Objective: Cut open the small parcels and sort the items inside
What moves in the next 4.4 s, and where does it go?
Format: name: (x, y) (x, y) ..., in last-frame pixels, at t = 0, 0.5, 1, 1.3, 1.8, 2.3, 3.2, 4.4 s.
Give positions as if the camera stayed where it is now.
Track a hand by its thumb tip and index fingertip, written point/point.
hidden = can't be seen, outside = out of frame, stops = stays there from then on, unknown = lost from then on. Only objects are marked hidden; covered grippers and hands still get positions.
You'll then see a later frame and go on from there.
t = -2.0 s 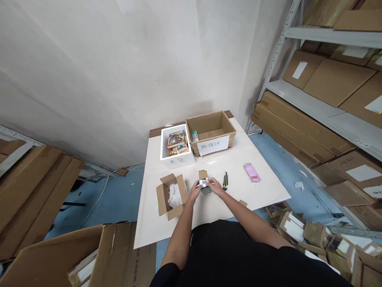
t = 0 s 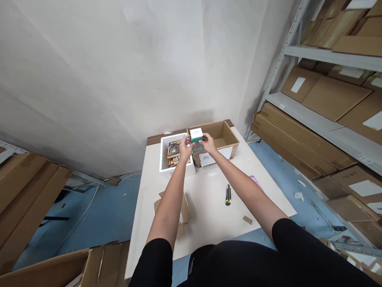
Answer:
open cardboard box with white padding: (181, 212) (181, 212) (173, 213) (183, 206) (277, 186) outside hidden hidden
left hand: (196, 142)/(190, 135) (188, 147)/(182, 139) unknown
right hand: (198, 140)/(199, 134) (196, 149)/(199, 140) (182, 223)/(176, 215) (197, 216)/(193, 215) (269, 211)/(269, 210) outside (231, 231)/(229, 216) outside

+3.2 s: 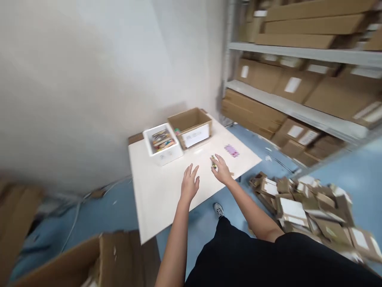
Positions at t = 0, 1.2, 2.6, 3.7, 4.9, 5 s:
taped cardboard parcel with white label: hidden outside outside (142, 218) (188, 174) (188, 173)
left hand: (198, 177)/(199, 166) outside outside (138, 239)/(138, 230) (191, 177)/(185, 173) (193, 179)/(185, 173)
right hand: (213, 167)/(210, 159) outside outside (165, 209)/(157, 207) (197, 176)/(193, 170) (197, 174)/(193, 168)

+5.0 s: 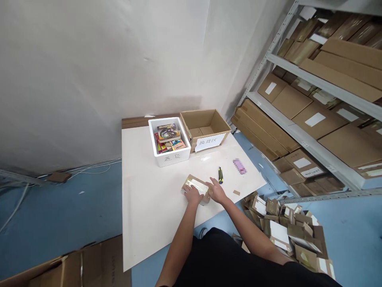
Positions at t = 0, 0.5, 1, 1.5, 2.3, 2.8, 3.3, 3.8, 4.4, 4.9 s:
taped cardboard parcel with white label: (198, 188) (195, 188) (196, 188) (197, 190) (197, 188) (194, 188) (187, 188) (187, 189) (187, 190) (193, 189)
black and yellow utility knife: (220, 175) (220, 175) (218, 175) (190, 175) (217, 201) (210, 183) (206, 182) (206, 185) (213, 194) (201, 173)
left hand: (202, 196)/(191, 185) (197, 199)/(188, 183) (194, 202)/(188, 184) (198, 203)/(186, 183) (199, 200)/(189, 183) (197, 200)/(186, 187) (190, 197)/(186, 187) (189, 196)/(186, 187) (188, 193)/(185, 186) (184, 204)/(185, 202)
right hand: (210, 192)/(205, 183) (220, 181)/(218, 173) (220, 178)/(221, 174) (195, 179)/(191, 171) (220, 207)/(213, 197) (203, 189)/(211, 180) (206, 178)/(206, 182) (202, 180)/(207, 189) (211, 186)/(211, 194) (196, 177)/(202, 176)

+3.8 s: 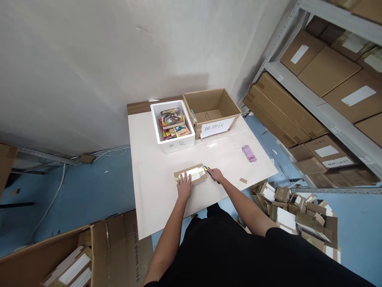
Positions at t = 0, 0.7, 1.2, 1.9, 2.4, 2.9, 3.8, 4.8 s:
taped cardboard parcel with white label: (190, 175) (191, 176) (197, 175) (191, 176) (187, 180) (187, 177) (188, 179) (198, 176)
black and yellow utility knife: (211, 172) (218, 181) (206, 160) (210, 170) (203, 168) (207, 176) (208, 178) (201, 181)
left hand: (193, 182)/(190, 174) (191, 180)/(189, 172) (187, 189)/(189, 187) (189, 184)/(191, 173) (191, 187)/(192, 178) (189, 184)/(191, 176) (190, 186)/(192, 178) (191, 197)/(195, 181)
right hand: (206, 167)/(211, 177) (215, 173)/(215, 182) (200, 164)/(206, 163) (203, 176)/(210, 173) (198, 171)/(202, 171) (205, 170)/(205, 176) (206, 179)/(209, 182) unknown

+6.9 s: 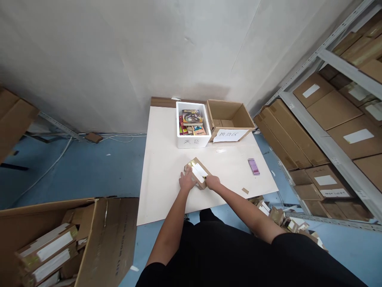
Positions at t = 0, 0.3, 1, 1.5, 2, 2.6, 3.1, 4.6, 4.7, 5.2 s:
taped cardboard parcel with white label: (198, 173) (199, 173) (200, 174) (202, 175) (202, 175) (205, 176) (210, 171) (211, 173) (212, 172) (215, 172)
black and yellow utility knife: (206, 179) (221, 188) (218, 167) (222, 179) (219, 174) (221, 186) (219, 155) (234, 173) (238, 178) (243, 175)
left hand: (197, 181)/(191, 167) (197, 180)/(193, 168) (204, 184)/(196, 175) (201, 181)/(201, 173) (201, 181)/(201, 173) (200, 176)/(200, 169) (201, 181)/(206, 176) (214, 181)/(209, 174) (214, 181)/(210, 174) (210, 176)/(206, 167)
right hand: (203, 182)/(205, 180) (218, 187)/(220, 190) (211, 174)/(216, 171) (219, 176)/(218, 178) (218, 179)/(218, 179) (217, 180)/(219, 183) (213, 158)/(218, 157) (228, 178)/(228, 176) (230, 177)/(230, 178) (238, 172)/(239, 170)

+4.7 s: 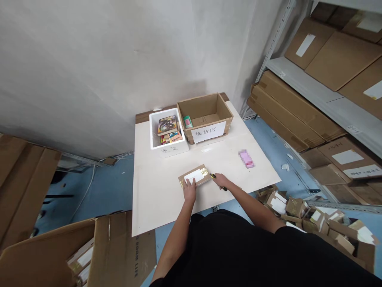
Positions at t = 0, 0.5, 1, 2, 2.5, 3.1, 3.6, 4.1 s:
taped cardboard parcel with white label: (195, 177) (197, 177) (198, 181) (200, 182) stops
black and yellow utility knife: (218, 181) (225, 175) stops
left hand: (197, 186)/(193, 179) (192, 182)/(187, 173) (194, 183)/(188, 179) (199, 178)/(192, 174) (196, 179)/(193, 177) (194, 181)/(195, 181) (194, 179)/(195, 181) (188, 183)/(181, 177)
right hand: (213, 179)/(214, 180) (224, 171)/(227, 168) (203, 176)/(206, 170) (203, 176)/(205, 168) (204, 176)/(204, 169) (200, 180)/(208, 167) (208, 181)/(208, 168) (212, 177)/(214, 167)

